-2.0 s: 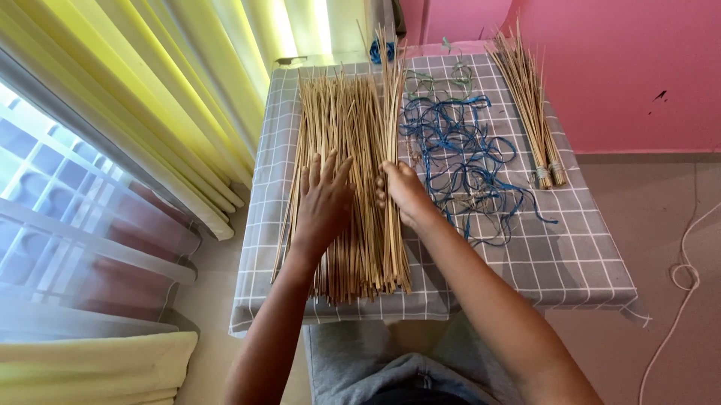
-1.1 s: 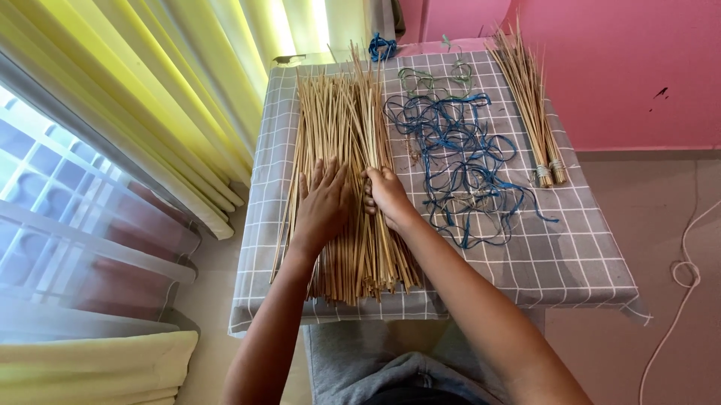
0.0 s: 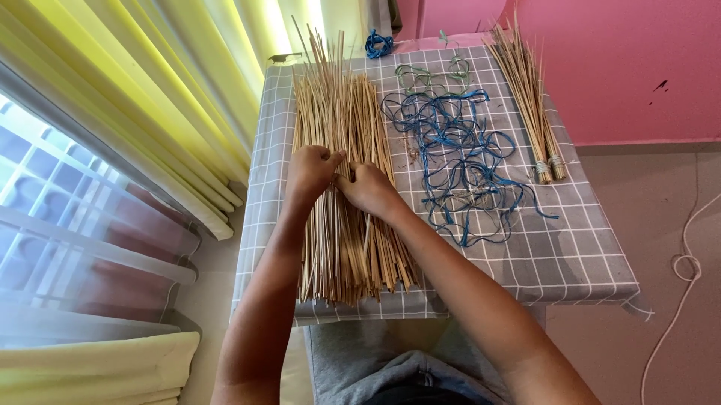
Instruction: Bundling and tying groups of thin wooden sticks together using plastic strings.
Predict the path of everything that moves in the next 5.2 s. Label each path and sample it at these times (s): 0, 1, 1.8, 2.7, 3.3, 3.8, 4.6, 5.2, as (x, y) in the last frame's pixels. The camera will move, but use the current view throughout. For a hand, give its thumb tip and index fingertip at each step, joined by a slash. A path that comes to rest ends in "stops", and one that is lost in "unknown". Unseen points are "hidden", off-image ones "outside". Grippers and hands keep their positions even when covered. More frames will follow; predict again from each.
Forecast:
loose bunch of thin wooden sticks: (335, 163) (341, 179) (346, 177) hidden hidden hidden hidden hidden
thick bundle of thin wooden sticks: (525, 111) (525, 111) (525, 111) (528, 110) (535, 106) (528, 88) (370, 129) (384, 138)
pale plastic string: (541, 168) (541, 168) (541, 168) hidden hidden (542, 195) (392, 267) (384, 280)
left hand: (342, 155)/(332, 171) (340, 174)/(328, 161) (358, 172)/(361, 158) (375, 186)/(373, 173) (378, 198)/(377, 188) (405, 195)/(412, 187) (384, 146)/(403, 160) (397, 161)/(407, 177)
right hand: (333, 179)/(348, 169) (356, 196)/(362, 178) (365, 196)/(367, 183) (545, 139)/(553, 140) (530, 147)/(553, 140) (528, 159)/(528, 164) (418, 260)/(408, 251) (397, 284)/(392, 273)

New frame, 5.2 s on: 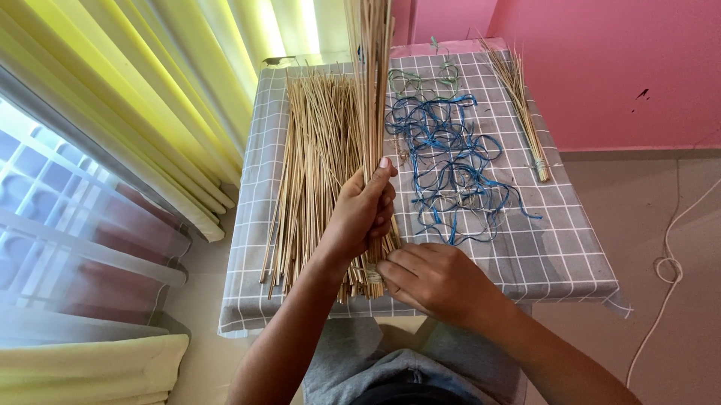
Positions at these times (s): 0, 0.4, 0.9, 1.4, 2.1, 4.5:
thick bundle of thin wooden sticks: (372, 135) (377, 137) (366, 142) (343, 155) (292, 134) (308, 163)
pale plastic string: (373, 275) (374, 276) (382, 278) (393, 289) (396, 299) (638, 156)
left hand: (386, 159)/(396, 175) (388, 161)/(402, 174) (369, 156)/(385, 168) (371, 179)/(376, 217) (321, 149)/(332, 177) (318, 183)/(317, 194)
right hand: (385, 277)/(381, 267) (385, 276)/(383, 269) (397, 275)/(392, 269) (397, 257)/(384, 254) (405, 306)/(397, 307) (719, 138)/outside

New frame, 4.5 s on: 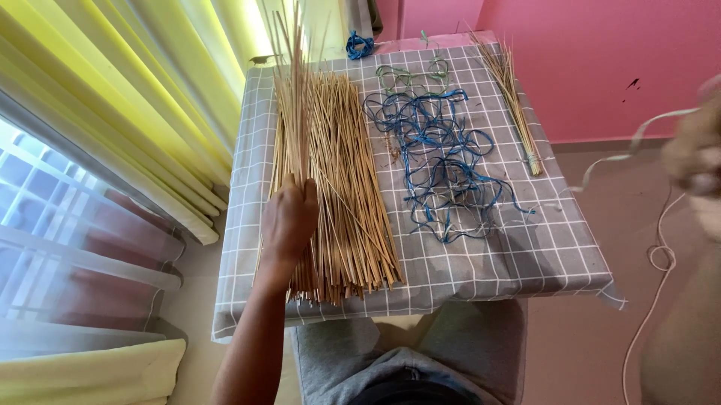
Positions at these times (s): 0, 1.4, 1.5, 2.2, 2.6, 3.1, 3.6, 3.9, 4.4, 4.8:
thick bundle of thin wooden sticks: (297, 163) (317, 170) (315, 170) (316, 171) (317, 171) (320, 173) (322, 176) hidden hidden hidden
pale plastic string: (631, 146) (510, 227) stops
left hand: (309, 183)/(308, 194) (333, 194)/(313, 186) (329, 194)/(312, 187) (329, 192)/(313, 186) (327, 194)/(311, 180) (333, 185)/(317, 184) (330, 184)/(328, 167) (329, 186)/(324, 168) (335, 185)/(329, 169) (346, 189)/(338, 175)
right hand: (712, 126)/(714, 126) (349, 191)/(352, 183) (348, 198)/(351, 190) (358, 216)/(361, 220) (353, 200)/(355, 203) (347, 194)/(351, 192) (338, 191)/(347, 181) (342, 190)/(346, 178) (352, 191)/(352, 179) (358, 191)/(356, 180)

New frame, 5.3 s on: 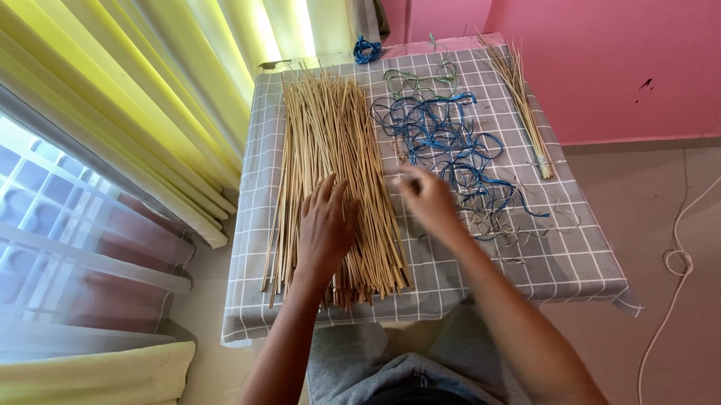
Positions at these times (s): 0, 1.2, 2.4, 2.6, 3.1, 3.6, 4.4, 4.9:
slim bundle of thin wooden sticks: (526, 113) (575, 94) (366, 169) (382, 169) (396, 169) (392, 168) (352, 168) (353, 168)
pale plastic string: (543, 161) hidden (398, 282) (396, 289) (391, 289) (386, 290) (385, 287) (384, 294)
left hand: (359, 199)/(349, 183) (385, 242)/(394, 232) (394, 192)/(402, 213) (400, 197)/(412, 207) (405, 198)/(419, 205) (387, 193)/(408, 203) (351, 188)/(361, 205) (357, 190)/(368, 210)
right hand: (402, 182)/(400, 172) (589, 138)/(586, 145) (410, 290)/(408, 282) (408, 291)/(408, 287) (403, 287)/(403, 281) (403, 305)/(405, 297) (403, 306)/(396, 295) (408, 302)/(411, 297)

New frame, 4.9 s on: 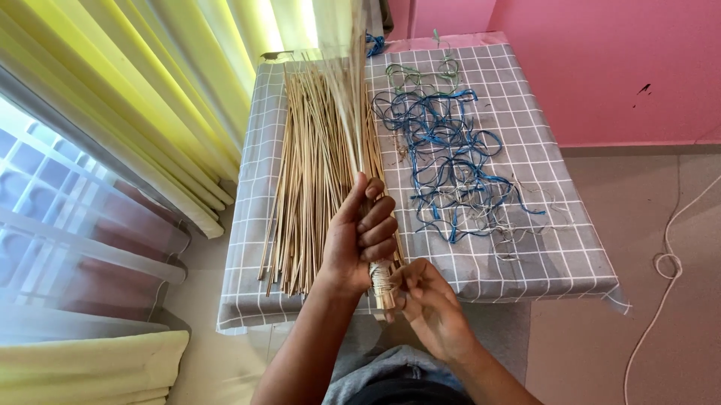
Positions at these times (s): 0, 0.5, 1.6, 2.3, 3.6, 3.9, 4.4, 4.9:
slim bundle of thin wooden sticks: (357, 152) (344, 158) (296, 162) (323, 162) (251, 177) (298, 171) (225, 188) (258, 179)
pale plastic string: (382, 280) (383, 275) (390, 271) (395, 285) (476, 310) (388, 290) (392, 305) (412, 280)
left hand: (359, 177)/(369, 197) (350, 180)/(364, 199) (336, 197)/(355, 218) (364, 209)/(384, 223) (290, 197)/(314, 214) (342, 216)/(361, 234) (288, 212)/(311, 223) (299, 210)/(322, 228)
right hand: (405, 290)/(408, 286) (398, 293)/(396, 277) (428, 274)/(427, 272) (404, 284)/(383, 277) (537, 281)/(539, 284) (411, 279)/(399, 272) (396, 314)/(400, 323) (436, 268)/(418, 269)

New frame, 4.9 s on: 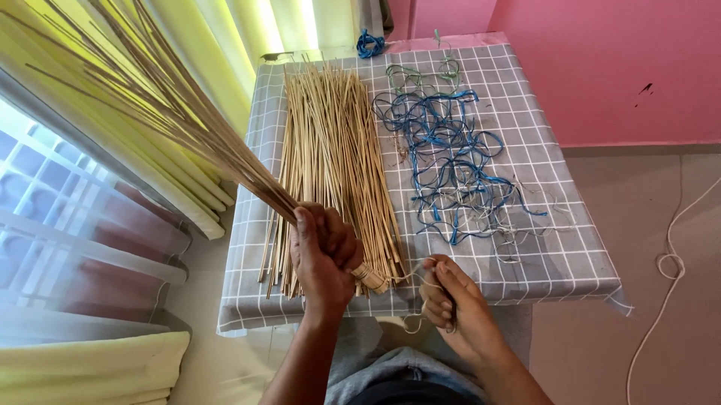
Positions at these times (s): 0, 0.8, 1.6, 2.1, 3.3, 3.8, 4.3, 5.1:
slim bundle of thin wooden sticks: (257, 180) (185, 212) (304, 178) (315, 173) (337, 166) (337, 164) (333, 168) (329, 173)
pale plastic string: (412, 281) (485, 380) (517, 157) (484, 150) (483, 170) stops
left hand: (298, 212)/(321, 229) (221, 216)/(247, 221) (307, 222)/(333, 232) (319, 220)/(333, 234) (344, 190)/(356, 212) (351, 183)/(349, 203) (343, 176)/(343, 196) (337, 188)/(330, 191)
right hand: (436, 269)/(418, 270) (509, 389)/(500, 401) (522, 120)/(515, 123) (482, 114)/(468, 124) (343, 166)/(340, 182) (331, 154)/(338, 172) (331, 152)/(330, 160) (336, 174)/(339, 172)

